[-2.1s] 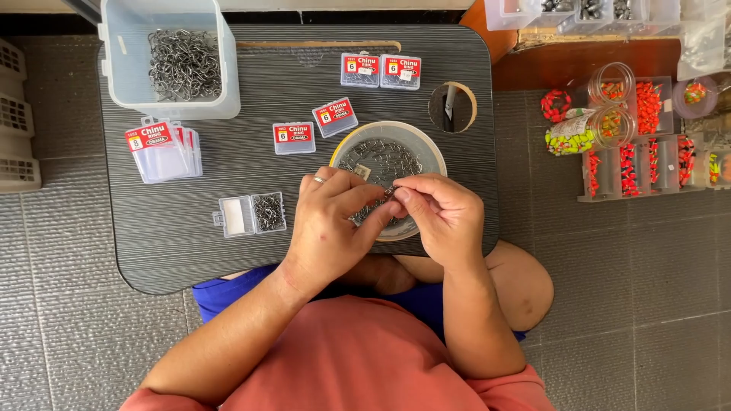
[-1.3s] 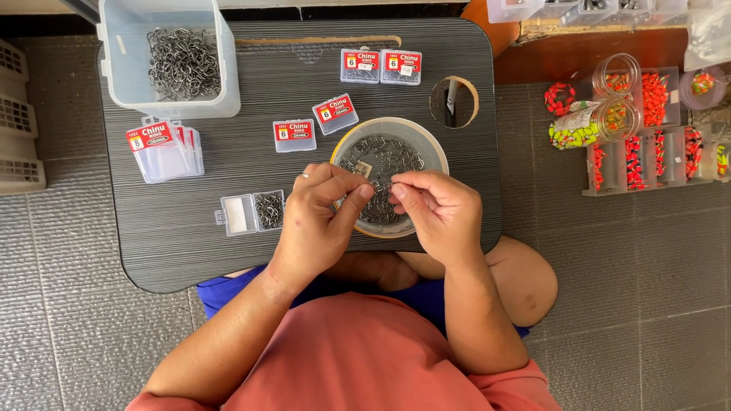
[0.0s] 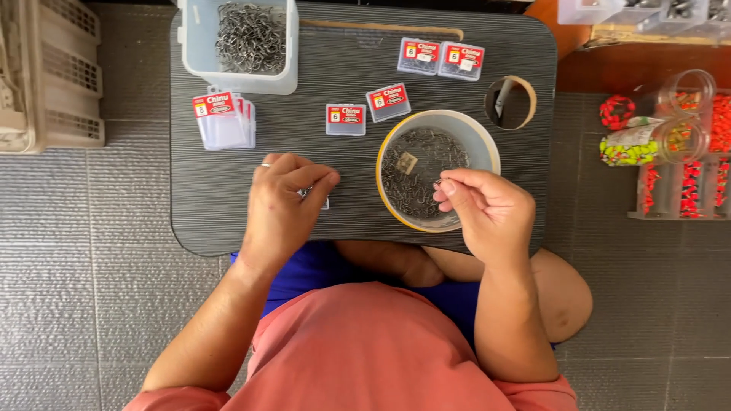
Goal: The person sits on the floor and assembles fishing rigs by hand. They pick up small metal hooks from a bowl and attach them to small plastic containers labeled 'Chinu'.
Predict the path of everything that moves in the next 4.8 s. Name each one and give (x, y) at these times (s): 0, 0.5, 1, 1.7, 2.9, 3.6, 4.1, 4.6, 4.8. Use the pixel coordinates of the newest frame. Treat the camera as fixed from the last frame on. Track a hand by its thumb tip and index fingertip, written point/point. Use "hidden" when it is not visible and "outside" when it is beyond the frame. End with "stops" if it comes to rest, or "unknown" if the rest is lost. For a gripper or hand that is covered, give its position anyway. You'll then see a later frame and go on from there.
small bunch of metal fishing hooks: (440, 183) (438, 185) (438, 186) (437, 185) (428, 184) (427, 189) (424, 191) stops
left hand: (335, 173)/(334, 177) (313, 188)/(307, 194) (366, 190)/(358, 194) (434, 187)/(429, 188) (422, 177)/(419, 179) (327, 184)/(327, 184) (420, 194)/(419, 191) (329, 185)/(332, 189) (309, 188)/(309, 193)
right hand: (446, 180)/(440, 176) (446, 181)/(443, 177) (448, 181)/(442, 177) (448, 183)/(442, 177) (437, 185)/(428, 185) (434, 186)/(428, 187) (431, 188)/(426, 192) stops

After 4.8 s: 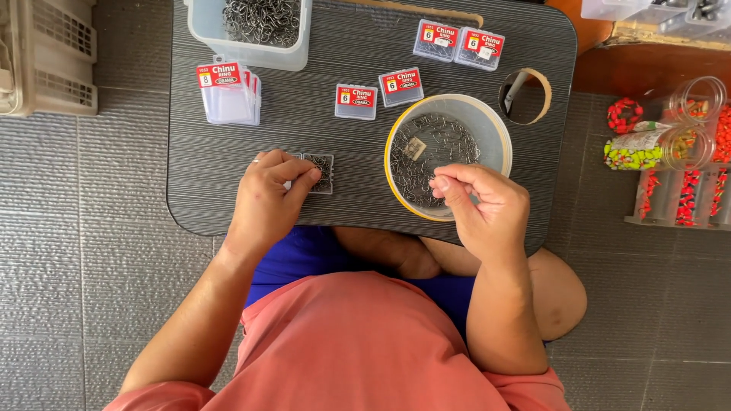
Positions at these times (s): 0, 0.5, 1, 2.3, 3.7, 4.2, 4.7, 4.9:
small bunch of metal fishing hooks: (434, 178) (434, 187) (435, 182) (339, 232) (299, 180) hidden hidden hidden
left hand: (315, 170)/(314, 174) (431, 196)/(429, 189) (431, 183)/(430, 183) (341, 238)/(343, 238) (278, 213)/(277, 208) (284, 167)/(289, 161) (313, 184)/(305, 177) (323, 190)/(317, 181)
right hand: (440, 173)/(436, 174) (444, 181)/(437, 179) (441, 186)/(438, 175) (342, 225)/(334, 231) (310, 181)/(299, 172) (423, 160)/(419, 145) (412, 170)/(415, 176) (428, 159)/(424, 162)

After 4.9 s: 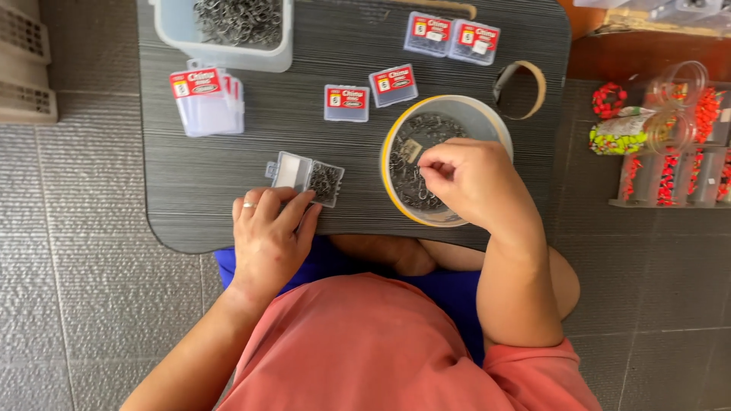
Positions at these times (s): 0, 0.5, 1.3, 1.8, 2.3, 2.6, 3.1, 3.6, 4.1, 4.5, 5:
small clear hinged hook box: (308, 179) (353, 202) stops
small bunch of metal fishing hooks: (419, 169) (452, 164) (465, 189) (455, 174) (451, 180) (450, 177) (441, 176) (439, 173) (428, 174) stops
left hand: (318, 204)/(312, 196) (443, 180)/(445, 167) (450, 177)/(444, 178) (447, 181)/(445, 180) (448, 180)/(449, 178) (438, 171)/(442, 173) (427, 170)/(429, 175) (414, 172)/(412, 172) (333, 182)/(323, 183) (440, 182)/(428, 172) (345, 173)/(346, 178)
right hand: (427, 168)/(422, 170) (459, 169)/(460, 163) (473, 184)/(473, 188) (460, 173)/(458, 177) (456, 178)/(457, 182) (459, 178)/(457, 176) (445, 182)/(446, 170) (448, 171)/(443, 167) (440, 174)/(430, 168) (443, 177)/(434, 177) (442, 173)/(433, 170)

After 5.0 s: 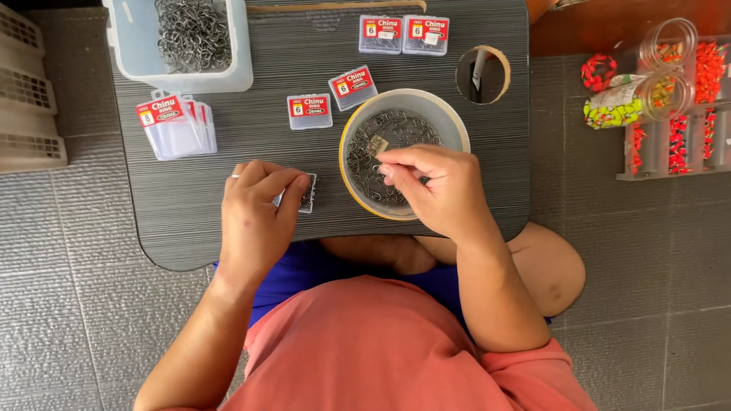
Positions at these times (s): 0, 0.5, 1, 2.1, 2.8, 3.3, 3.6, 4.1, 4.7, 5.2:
small clear hinged hook box: (292, 192) (292, 192) (292, 192) (292, 192) (292, 192) (292, 192) (292, 192) (292, 192) (292, 192) (264, 203)
left hand: (302, 176)/(304, 181) (299, 188)/(293, 198) (380, 174)/(378, 176) (337, 184)/(334, 186) (385, 169)/(385, 171) (305, 182)/(303, 185) (298, 192)/(291, 195) (385, 173)/(383, 173) (312, 185)/(312, 187) (309, 211)/(286, 180)
right hand: (391, 165)/(380, 162) (395, 167)/(387, 162) (395, 172)/(389, 166) (398, 167)/(391, 159) (400, 160)/(392, 153) (403, 156)/(393, 148) (398, 159)/(388, 151) (399, 159)/(388, 150) (409, 150)/(388, 142) (366, 190)/(357, 176)

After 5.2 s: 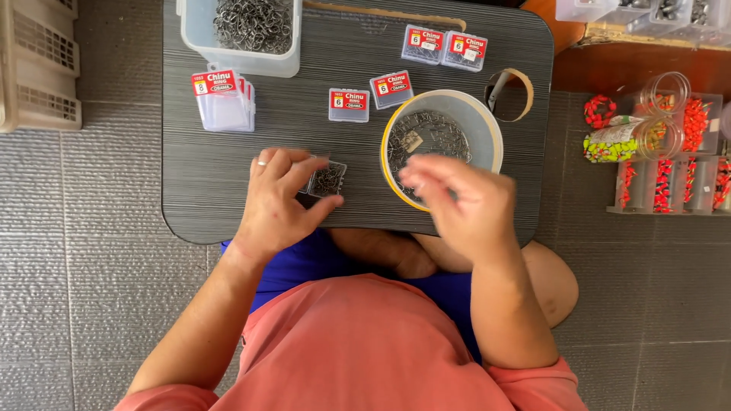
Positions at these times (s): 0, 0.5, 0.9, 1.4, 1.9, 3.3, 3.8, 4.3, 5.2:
small clear hinged hook box: (318, 177) (298, 190) (298, 187) stops
small bunch of metal fishing hooks: hidden hidden hidden hidden hidden (443, 154) (450, 153) (444, 157) (428, 171)
left hand: (342, 195)/(326, 163) (322, 205)/(315, 152) (322, 199)/(312, 155) (344, 197)/(332, 163) (380, 188)/(380, 174) (433, 152)/(435, 154) (427, 155)/(433, 156) (433, 155)/(439, 154) (406, 155)/(406, 157)
right hand: (412, 176)/(407, 162) (321, 179)/(305, 170) (315, 184)/(305, 179) (441, 151)/(441, 132) (424, 149)/(428, 161) (448, 158)/(452, 148) (454, 156)/(455, 150) (449, 158)/(448, 156) (436, 173)/(435, 174)

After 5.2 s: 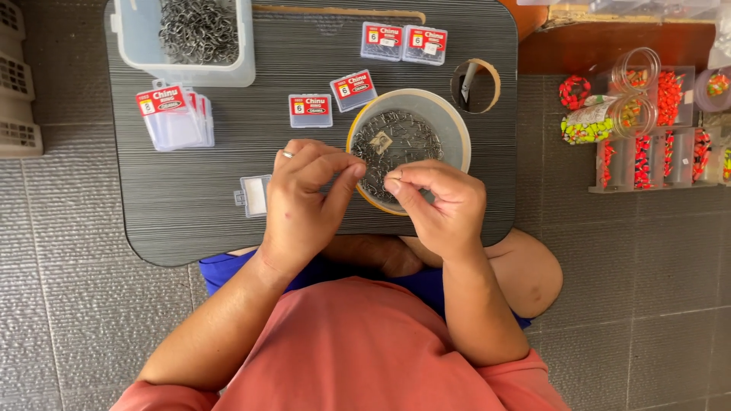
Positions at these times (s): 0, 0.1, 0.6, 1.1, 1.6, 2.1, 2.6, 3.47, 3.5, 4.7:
small bunch of metal fishing hooks: (385, 178) (371, 181) (269, 200) (261, 200) hidden hidden hidden hidden hidden hidden
small bunch of metal fishing hooks: hidden hidden hidden hidden hidden hidden (379, 157) (375, 156) (371, 158) (269, 185)
left hand: (360, 163)/(360, 165) (332, 163)/(334, 168) (225, 193)/(223, 195) (210, 205)/(210, 205) (257, 198)/(255, 201) (250, 197)/(247, 199) (305, 181)/(305, 181) (360, 159)/(364, 159) (354, 160)/(358, 160) (252, 186)/(258, 182)
right hand: (394, 179)/(392, 181) (379, 183)/(375, 185) (276, 200)/(273, 201) (264, 195)/(266, 198) (266, 227)/(263, 228) (394, 166)/(395, 150) (388, 159)/(384, 157) (385, 162)/(384, 157) (383, 164)/(383, 158) (281, 197)/(278, 196)

